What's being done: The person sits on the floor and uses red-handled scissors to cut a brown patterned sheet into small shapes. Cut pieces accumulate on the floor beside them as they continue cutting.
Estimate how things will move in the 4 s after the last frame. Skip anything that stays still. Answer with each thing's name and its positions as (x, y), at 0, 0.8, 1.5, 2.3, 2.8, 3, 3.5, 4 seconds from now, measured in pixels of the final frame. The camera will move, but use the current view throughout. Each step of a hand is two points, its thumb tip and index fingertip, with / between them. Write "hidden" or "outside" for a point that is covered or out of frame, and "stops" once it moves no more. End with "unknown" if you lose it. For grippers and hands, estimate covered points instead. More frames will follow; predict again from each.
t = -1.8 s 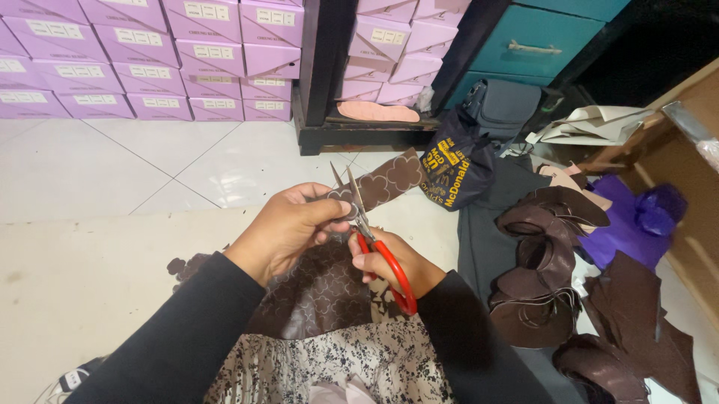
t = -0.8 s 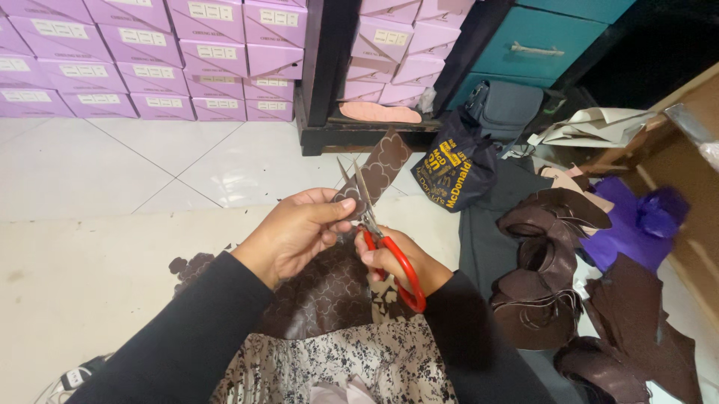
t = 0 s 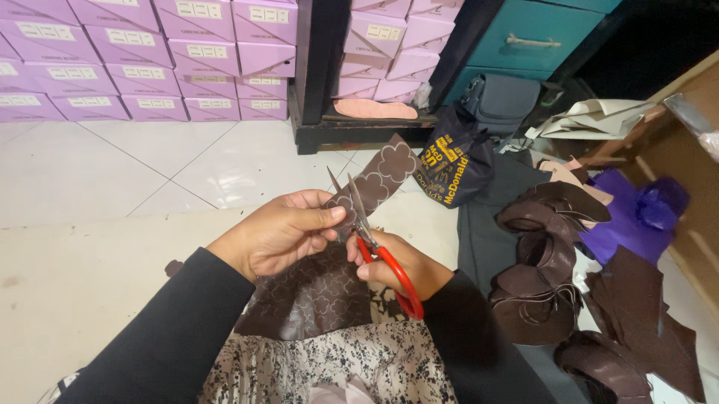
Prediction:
red-handled scissors: (366, 233) (365, 224) (367, 226) (363, 230) (365, 230) (363, 235) (359, 221) (361, 220)
brown patterned strip: (375, 182) (357, 166) (357, 171) (364, 184) (359, 182) (354, 185) (366, 173) (373, 180)
left hand: (338, 208)/(343, 211) (341, 197)/(337, 200) (337, 201)/(332, 203) (334, 202)/(338, 205) (331, 201)/(333, 206) (327, 204)/(327, 207) (333, 186)/(336, 196) (338, 190)/(343, 198)
right hand: (361, 273)/(357, 264) (357, 247)/(363, 257) (360, 250)/(367, 258) (357, 256)/(362, 263) (359, 255)/(366, 265) (357, 257)/(367, 266) (346, 238)/(355, 252) (350, 239)/(355, 250)

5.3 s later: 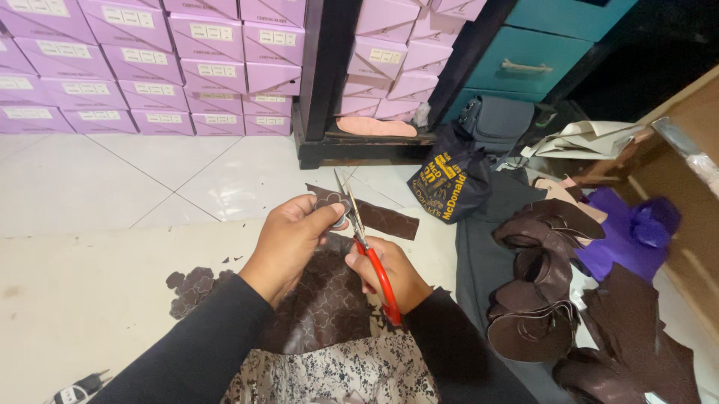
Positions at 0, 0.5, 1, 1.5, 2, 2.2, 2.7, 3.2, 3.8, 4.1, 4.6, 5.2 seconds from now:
brown patterned strip: (371, 215) (368, 208) (368, 212) (364, 222) (367, 222) (369, 225) (369, 228) (370, 227) (371, 237) (370, 238) (372, 239) (377, 237)
left hand: (340, 208)/(344, 212) (335, 206)/(337, 214) (333, 204)/(337, 210) (330, 205)/(334, 210) (338, 203)/(343, 207) (337, 208)/(341, 213) (333, 209)/(337, 213) (333, 208)/(338, 214) (329, 220)/(332, 227) (327, 222)/(331, 226) (332, 221)/(331, 230) (336, 220)/(335, 218)
right hand: (350, 257)/(358, 268) (348, 257)/(350, 265) (354, 259)/(359, 269) (354, 260)/(358, 265) (349, 256)/(353, 265) (353, 260)/(356, 266) (353, 262)/(356, 266) (354, 263)/(355, 266) (354, 271)/(359, 273) stops

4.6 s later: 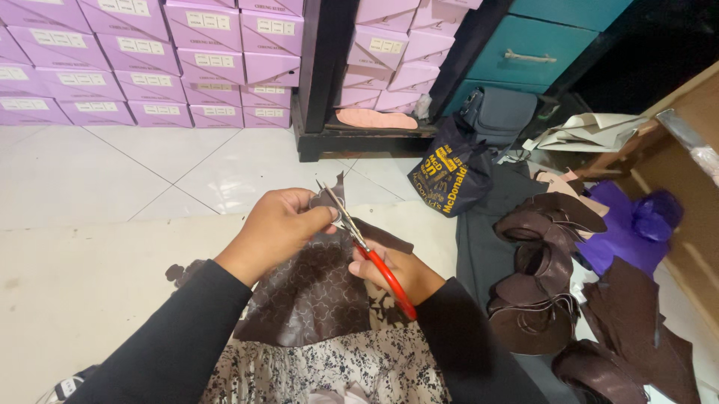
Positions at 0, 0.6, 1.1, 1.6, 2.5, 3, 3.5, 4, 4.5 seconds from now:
brown patterned strip: (372, 231) (377, 230) (381, 234) (380, 234) (386, 230) (380, 224) (373, 221) (372, 217) (369, 217)
left hand: (331, 214)/(330, 223) (335, 212)/(335, 210) (340, 215)/(337, 216) (342, 214)/(340, 216) (341, 212)/(343, 215) (339, 206)/(342, 213) (341, 206)/(342, 211) (340, 202)/(341, 202) (332, 204)/(336, 208)
right hand: (354, 266)/(360, 268) (351, 263)/(350, 265) (355, 266)/(358, 271) (352, 266)/(354, 267) (362, 270)/(356, 270) (359, 270)/(359, 269) (353, 257)/(358, 264) stops

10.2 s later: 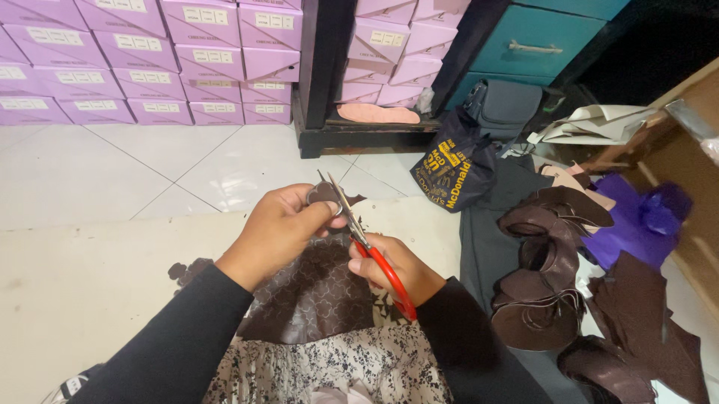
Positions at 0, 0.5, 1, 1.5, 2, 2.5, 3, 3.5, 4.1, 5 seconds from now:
small brown flower cutout: (324, 198) (324, 198) (328, 204) (337, 210) (347, 214) (343, 215) (346, 211) (342, 207) (339, 210) (326, 213)
left hand: (332, 205)/(344, 209) (330, 205)/(342, 211) (335, 213)/(342, 221) (340, 211)/(338, 210) (345, 212)/(343, 209) (343, 204)/(344, 207) (344, 205)/(347, 209) (340, 200)/(343, 203) (338, 202)/(342, 205) (329, 203)/(328, 207)

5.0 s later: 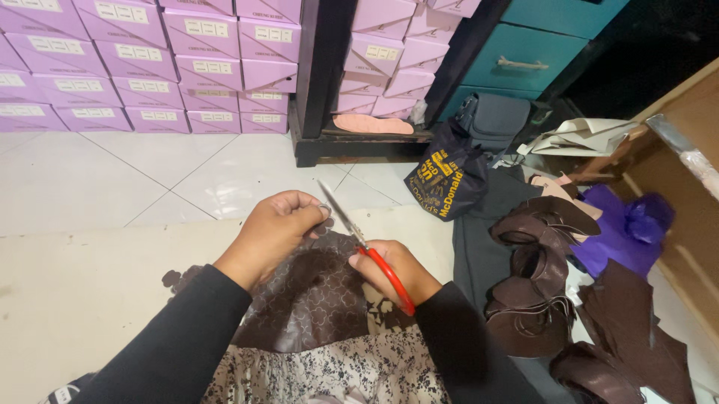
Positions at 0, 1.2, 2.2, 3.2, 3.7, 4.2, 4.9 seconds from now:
red-handled scissors: (362, 241) (389, 224) (402, 212) (390, 194) (396, 197) (362, 228) (354, 230)
brown patterned strip: hidden hidden (288, 287) (346, 223) (357, 215) (322, 217) (325, 224)
left hand: (325, 210)/(325, 214) (204, 266)/(179, 254) (301, 303)/(284, 286) (327, 188)/(333, 184) (354, 204)/(360, 204) (323, 198)/(326, 197) (324, 196)/(321, 199)
right hand: (356, 260)/(363, 275) (366, 241)/(374, 253) (377, 225)/(388, 240) (364, 199)/(370, 211) (363, 214)/(373, 210) (341, 247)/(351, 254) (346, 238)/(352, 262)

